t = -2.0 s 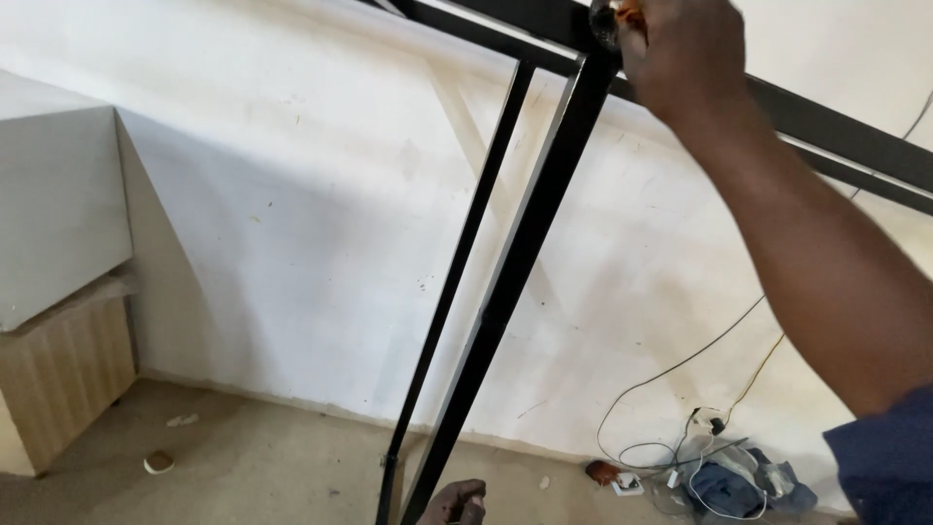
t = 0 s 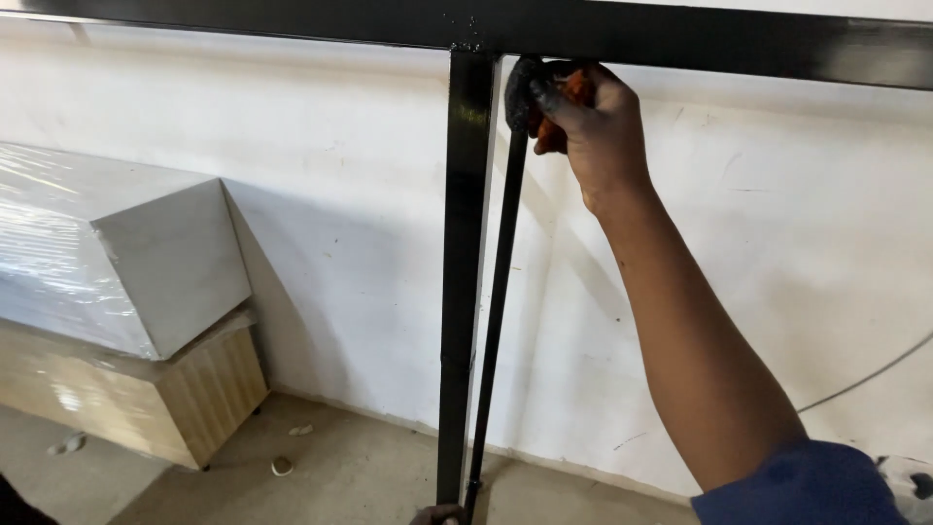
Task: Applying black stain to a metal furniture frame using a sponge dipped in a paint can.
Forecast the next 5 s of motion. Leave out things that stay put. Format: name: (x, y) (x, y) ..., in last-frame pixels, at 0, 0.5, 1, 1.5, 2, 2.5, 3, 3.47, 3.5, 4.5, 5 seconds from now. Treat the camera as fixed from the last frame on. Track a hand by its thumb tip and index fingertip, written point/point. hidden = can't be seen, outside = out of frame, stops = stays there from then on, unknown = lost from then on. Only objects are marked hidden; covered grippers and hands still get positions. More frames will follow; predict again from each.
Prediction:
orange sponge soaked in black stain: (542, 102) (527, 101) (514, 138) (502, 400) (492, 377) (479, 503) outside outside outside outside outside
right hand: (533, 97)/(549, 98) (514, 85)/(550, 108) (515, 135)/(520, 123) (496, 392)/(498, 382) (494, 375)/(501, 372) (479, 497)/(478, 494) outside outside outside outside outside

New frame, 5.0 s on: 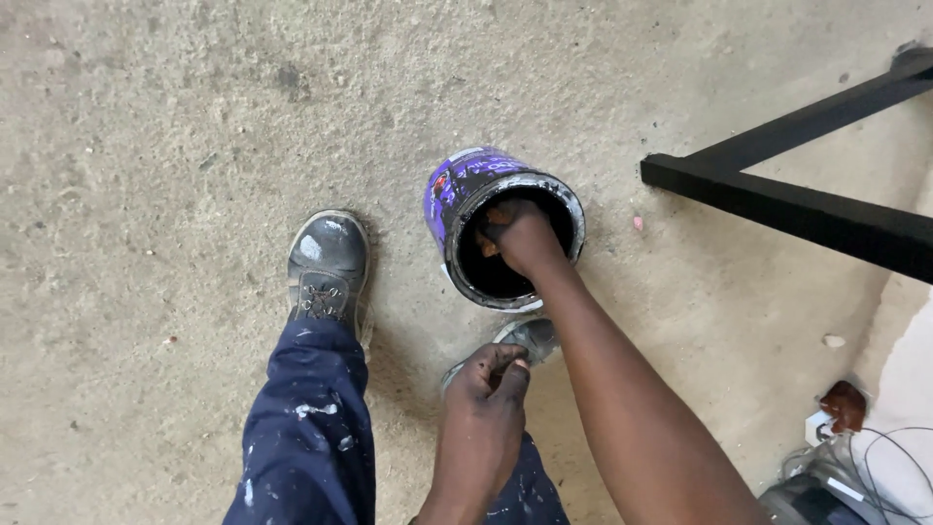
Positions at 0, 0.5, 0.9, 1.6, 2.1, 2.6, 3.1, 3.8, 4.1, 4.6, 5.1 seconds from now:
orange sponge soaked in black stain: (491, 229) (503, 256) (486, 272) (508, 211) (517, 241) (481, 267) (505, 263) (490, 251) (491, 288) (514, 276) (489, 262)
left hand: (516, 360)/(533, 365) (499, 353)/(515, 360) (498, 352)/(510, 359) (503, 350)/(518, 353) (497, 344)/(512, 349) (489, 350)/(504, 359) (490, 350)/(503, 360) (496, 351)/(505, 360) (499, 357)/(506, 367) (499, 362)/(507, 372) (503, 364)/(506, 374)
right hand: (482, 228)/(486, 227) (506, 240)/(508, 244) (491, 257)/(491, 262) (499, 216)/(503, 209) (519, 229)/(524, 236) (488, 255)/(494, 256) (514, 251)/(509, 253) (491, 246)/(495, 243) (500, 270)/(512, 277) (519, 284)/(526, 269) (484, 248)/(492, 251)

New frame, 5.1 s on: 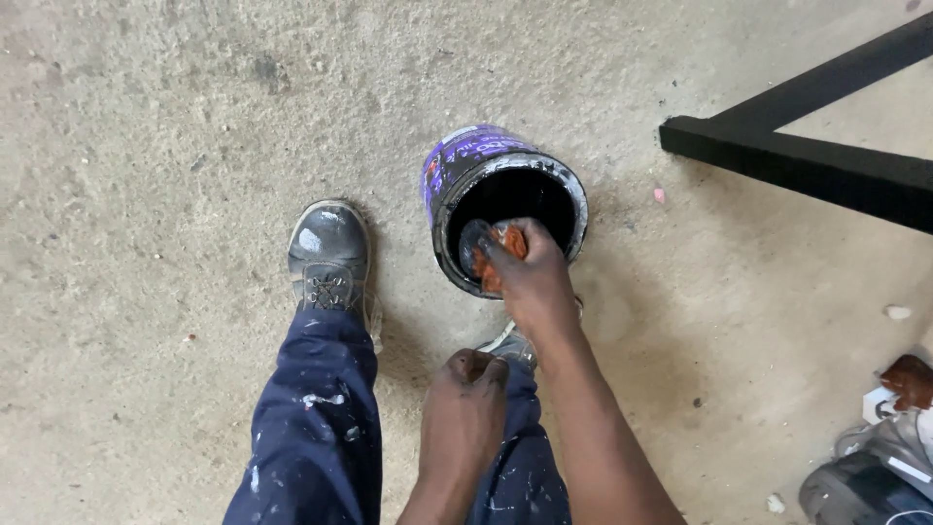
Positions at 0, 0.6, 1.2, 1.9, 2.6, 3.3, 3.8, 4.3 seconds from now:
orange sponge soaked in black stain: (488, 251) (492, 257) (505, 251) (587, 286) outside hidden outside (686, 100)
left hand: (499, 363)/(506, 371) (503, 367)/(511, 376) (461, 372)/(467, 348) (470, 322)/(490, 344) (616, 434)/(632, 448) (871, 494)/(814, 504) (754, 296)/(753, 317) (607, 281)/(619, 289)
right hand: (481, 236)/(491, 239) (492, 251)/(500, 259) (499, 257)/(505, 254) (591, 292)/(594, 280) outside unknown

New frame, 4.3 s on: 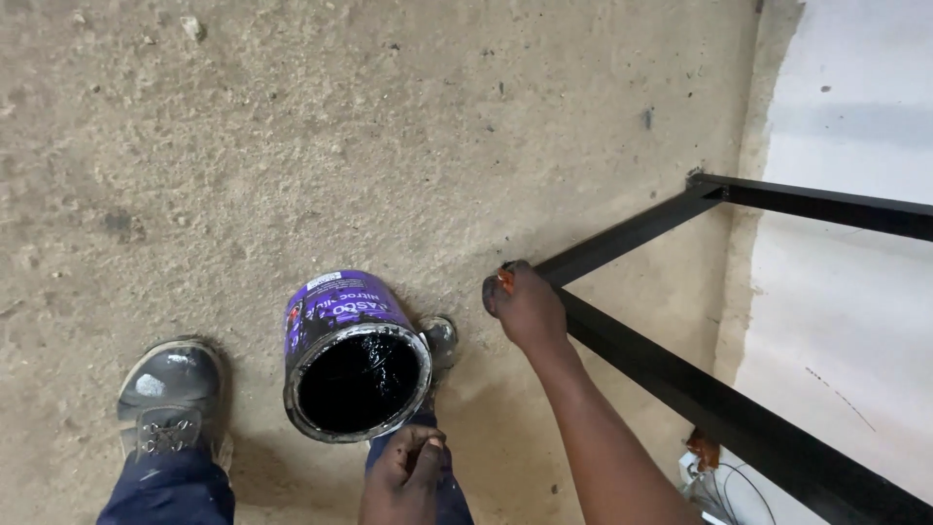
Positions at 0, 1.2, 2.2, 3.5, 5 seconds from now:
orange sponge soaked in black stain: (497, 287) (449, 304) (468, 333) (351, 349) (342, 420)
left hand: (434, 445)/(445, 449) (373, 450)/(388, 455) (349, 456)/(367, 458) (260, 448)/(281, 441) (300, 438)/(315, 410)
right hand: (497, 287)/(506, 291) (456, 303)/(440, 286) (477, 326)/(467, 305) (342, 346)/(342, 365) (348, 394)/(347, 403)

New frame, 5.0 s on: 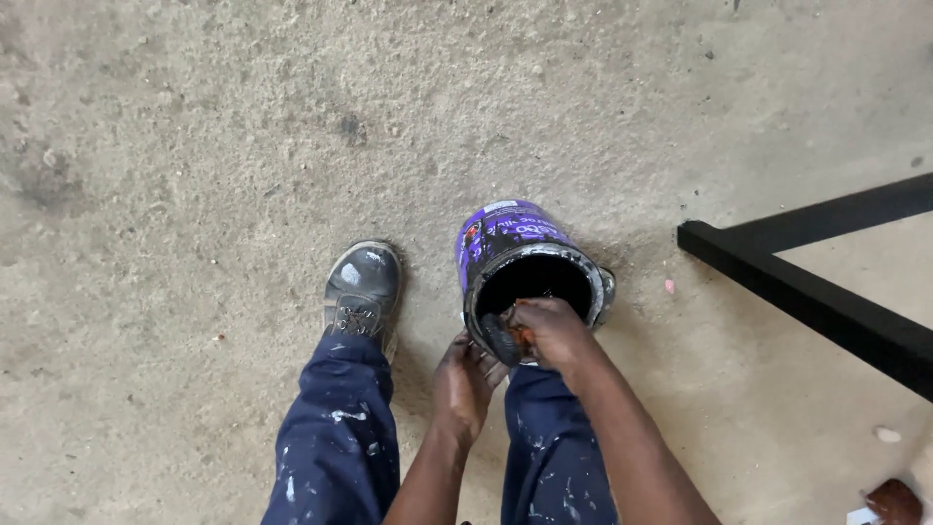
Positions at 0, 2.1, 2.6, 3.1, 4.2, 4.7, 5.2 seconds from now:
orange sponge soaked in black stain: (507, 337) hidden hidden outside hidden hidden hidden
purple paint can: (531, 280) hidden hidden (800, 487) hidden hidden hidden

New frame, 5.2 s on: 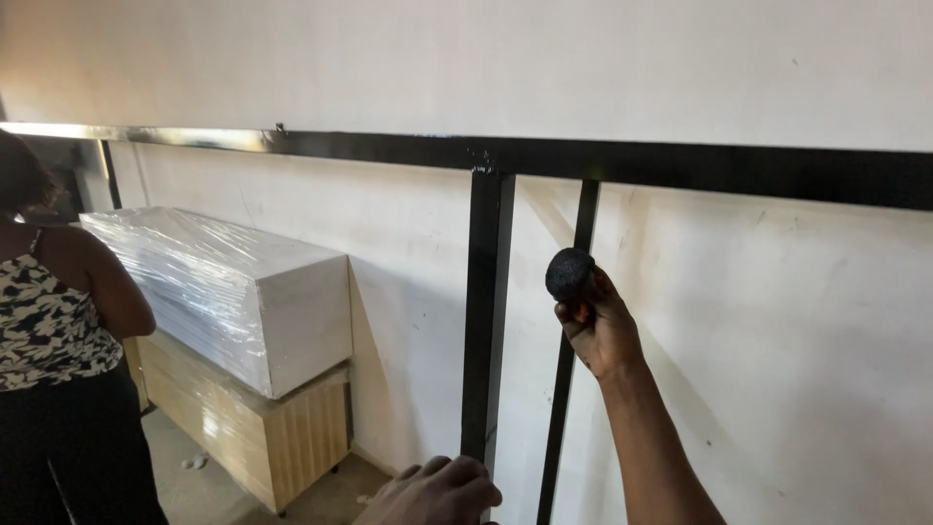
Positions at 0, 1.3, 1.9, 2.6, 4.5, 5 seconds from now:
orange sponge soaked in black stain: (571, 283) (523, 191) outside outside hidden outside
left hand: outside/(501, 504) (581, 390)/(567, 375) (664, 382)/(656, 376) (561, 435)/(571, 430) outside outside
right hand: (583, 275)/(583, 273) (554, 162)/(540, 159) outside outside unknown

